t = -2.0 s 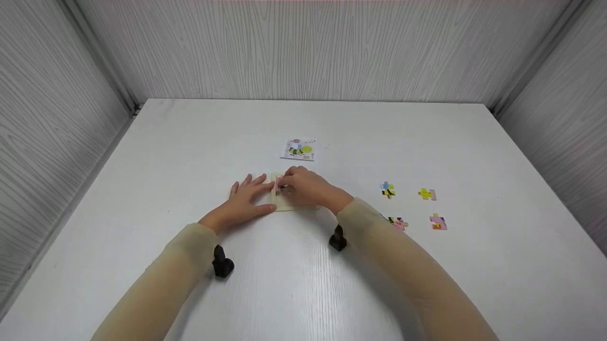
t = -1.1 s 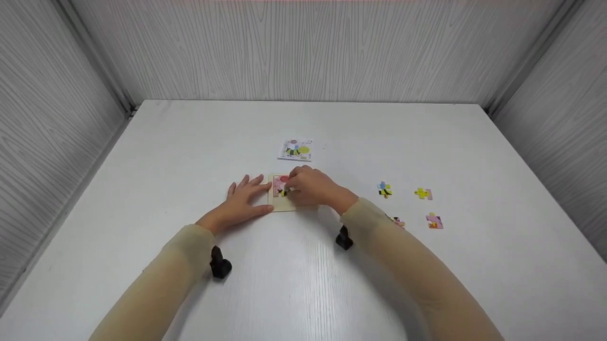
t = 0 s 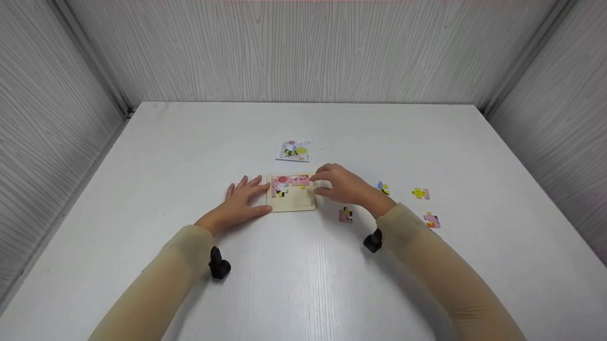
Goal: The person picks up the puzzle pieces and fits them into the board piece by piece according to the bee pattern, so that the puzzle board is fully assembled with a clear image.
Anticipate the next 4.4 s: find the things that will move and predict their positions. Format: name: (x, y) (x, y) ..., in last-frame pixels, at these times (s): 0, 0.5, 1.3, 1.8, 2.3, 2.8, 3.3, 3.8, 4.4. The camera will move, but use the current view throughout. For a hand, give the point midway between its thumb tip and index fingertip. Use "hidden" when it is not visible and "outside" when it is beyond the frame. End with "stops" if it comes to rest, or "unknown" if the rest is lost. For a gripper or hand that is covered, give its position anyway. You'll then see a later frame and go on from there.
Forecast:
puzzle piece with blue wing and stripes: (383, 189) (383, 189) (383, 189) (382, 190) (379, 190) (365, 189) (344, 187) (323, 187) (300, 190)
right hand: (308, 183) (337, 182) (381, 182) (383, 186) (381, 187) (367, 185) (345, 184) (323, 185) (302, 187)

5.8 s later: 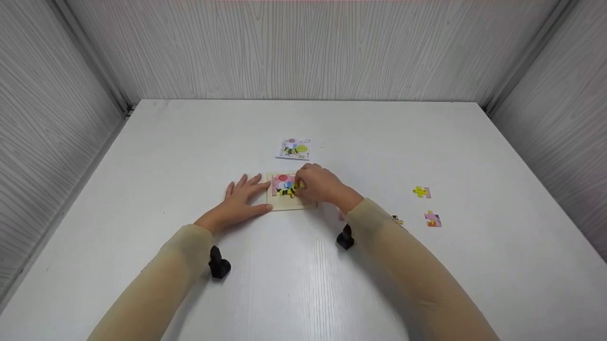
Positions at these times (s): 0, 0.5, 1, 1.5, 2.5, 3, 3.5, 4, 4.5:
right hand: (291, 186) (292, 186) (288, 185) (288, 187) (297, 181) (320, 175) (342, 175) (371, 174) unknown

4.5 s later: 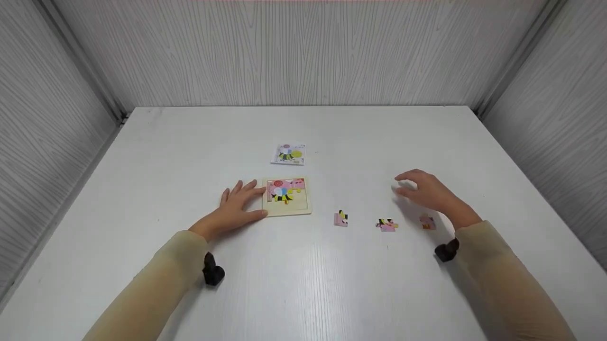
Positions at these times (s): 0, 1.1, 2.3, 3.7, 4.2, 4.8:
puzzle piece with yellow bee face: hidden (415, 194) (389, 190) (333, 191) (315, 194) (297, 194)

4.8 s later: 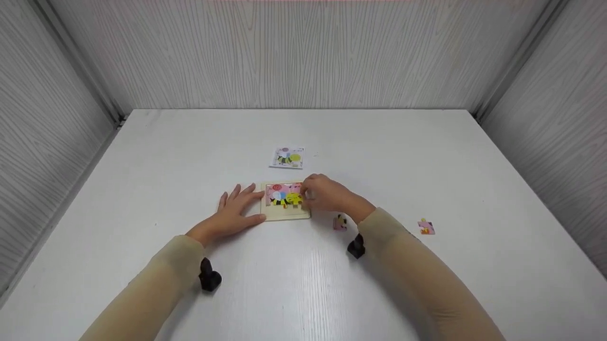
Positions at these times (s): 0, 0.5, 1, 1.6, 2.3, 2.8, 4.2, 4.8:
right hand: (298, 198) (298, 196) (296, 196) (293, 197) (292, 195) (293, 198) (317, 198) (340, 209)

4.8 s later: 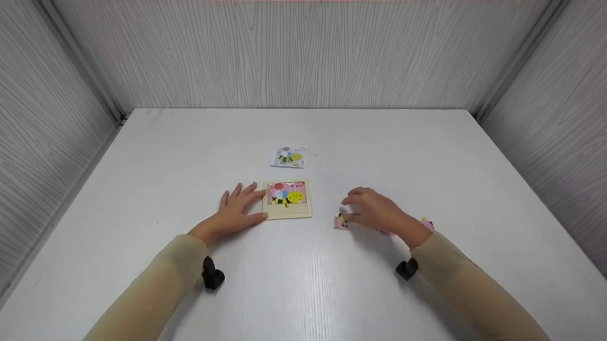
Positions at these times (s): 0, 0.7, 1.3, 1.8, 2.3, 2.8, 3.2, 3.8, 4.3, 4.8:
pink corner puzzle piece with stripes: (340, 222) (341, 222) (336, 221) (326, 216) (310, 213) (292, 212) (281, 211) (275, 210) stops
right hand: (341, 209) (342, 222) (338, 219) (328, 214) (312, 212) (293, 211) (284, 208) (276, 208) stops

